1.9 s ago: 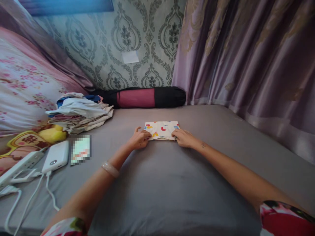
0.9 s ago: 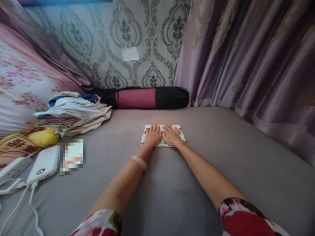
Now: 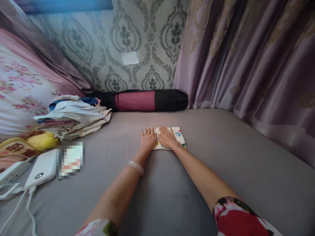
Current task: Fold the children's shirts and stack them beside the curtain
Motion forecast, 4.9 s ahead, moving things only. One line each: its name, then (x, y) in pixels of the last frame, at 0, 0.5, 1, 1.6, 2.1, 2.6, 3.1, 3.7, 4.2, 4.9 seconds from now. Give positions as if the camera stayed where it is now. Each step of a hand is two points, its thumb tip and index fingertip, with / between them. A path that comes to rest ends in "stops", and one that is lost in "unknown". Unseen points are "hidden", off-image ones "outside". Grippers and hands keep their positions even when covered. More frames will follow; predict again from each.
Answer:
left hand: (156, 133)/(154, 128) (162, 135)/(159, 129) (159, 133)/(156, 129) (155, 135)/(151, 130) (149, 138)/(147, 134) (142, 137)/(143, 133) (140, 138)/(142, 132) (140, 138)/(142, 132) (139, 137)/(141, 131) (152, 140)/(152, 134)
right hand: (159, 134)/(159, 128) (164, 135)/(164, 129) (168, 132)/(168, 127) (172, 133)/(173, 128) (168, 136)/(172, 129) (156, 136)/(160, 129) (153, 134)/(157, 129) (149, 134)/(152, 129) (143, 135)/(144, 129) (154, 133)/(155, 128)

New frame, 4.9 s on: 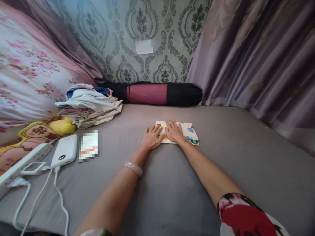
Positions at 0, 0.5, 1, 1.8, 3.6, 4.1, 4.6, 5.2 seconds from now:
cream shirt with colorful print: (175, 132) (175, 132) (175, 132) (175, 133) (266, 147) (303, 159) (300, 154) (295, 155)
left hand: (164, 135)/(163, 128) (165, 136)/(163, 129) (164, 136)/(163, 129) (162, 133)/(159, 128) (234, 135)/(229, 137) (260, 150)/(257, 150) (251, 147)/(251, 148) (237, 154)/(236, 152)
right hand: (166, 128)/(166, 122) (174, 128)/(176, 122) (174, 129)/(176, 124) (186, 128)/(186, 125) (276, 137)/(280, 140) outside unknown

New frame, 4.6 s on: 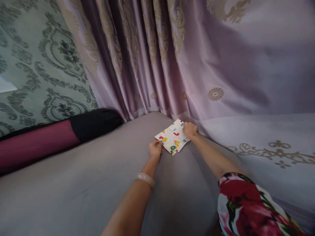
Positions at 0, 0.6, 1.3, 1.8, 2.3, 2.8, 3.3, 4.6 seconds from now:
cream shirt with colorful print: (174, 136) (167, 141) (6, 208) stops
left hand: (162, 142)/(162, 142) (152, 156)/(151, 155) outside outside outside outside outside unknown

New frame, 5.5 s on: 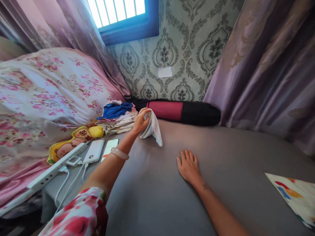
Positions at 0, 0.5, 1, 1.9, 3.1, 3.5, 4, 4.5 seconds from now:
white long-sleeved shirt with bear print: (152, 126) (165, 135) (172, 140) (189, 142) (185, 147) (186, 147) (187, 148) (184, 149)
left hand: (148, 117)/(152, 111) (166, 128)/(171, 123) (177, 136)/(183, 130) (180, 137)/(183, 135) (171, 138)/(172, 139) (172, 145)/(173, 141) (175, 146)/(174, 144) (171, 143)/(171, 145)
right hand: (178, 158)/(181, 151) (178, 153)/(175, 146) (181, 150)/(180, 138) (213, 138)/(210, 138) (199, 143)/(198, 143) (202, 142)/(202, 143) (201, 143)/(200, 144) (201, 145)/(199, 146)

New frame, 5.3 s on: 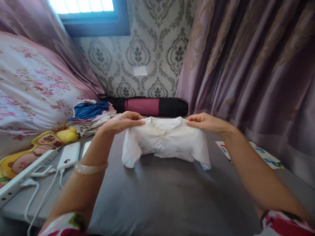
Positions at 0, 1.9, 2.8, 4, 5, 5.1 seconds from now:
white long-sleeved shirt with bear print: (165, 139) (164, 113) (163, 115) (160, 161) (159, 168) (159, 168)
left hand: (147, 123)/(146, 125) (144, 92)/(144, 94) (143, 93)/(144, 94) (145, 128)/(145, 129) (153, 135)/(152, 136) (153, 135)/(152, 136)
right hand: (186, 122)/(182, 125) (180, 93)/(179, 95) (180, 93)/(177, 96) (178, 128)/(177, 131) (169, 136)/(168, 137) (169, 135)/(168, 136)

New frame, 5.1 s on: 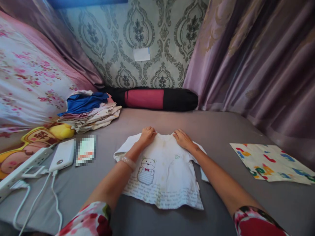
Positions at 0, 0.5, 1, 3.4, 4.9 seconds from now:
white long-sleeved shirt with bear print: (162, 170) (161, 152) (161, 148) (161, 146) (159, 145)
left hand: (156, 133)/(155, 133) (156, 122)/(154, 123) (155, 121)/(154, 121) (185, 134)/(182, 127) (154, 141)/(150, 134)
right hand: (174, 134)/(173, 135) (172, 124)/(172, 125) (171, 122)/(171, 123) unknown

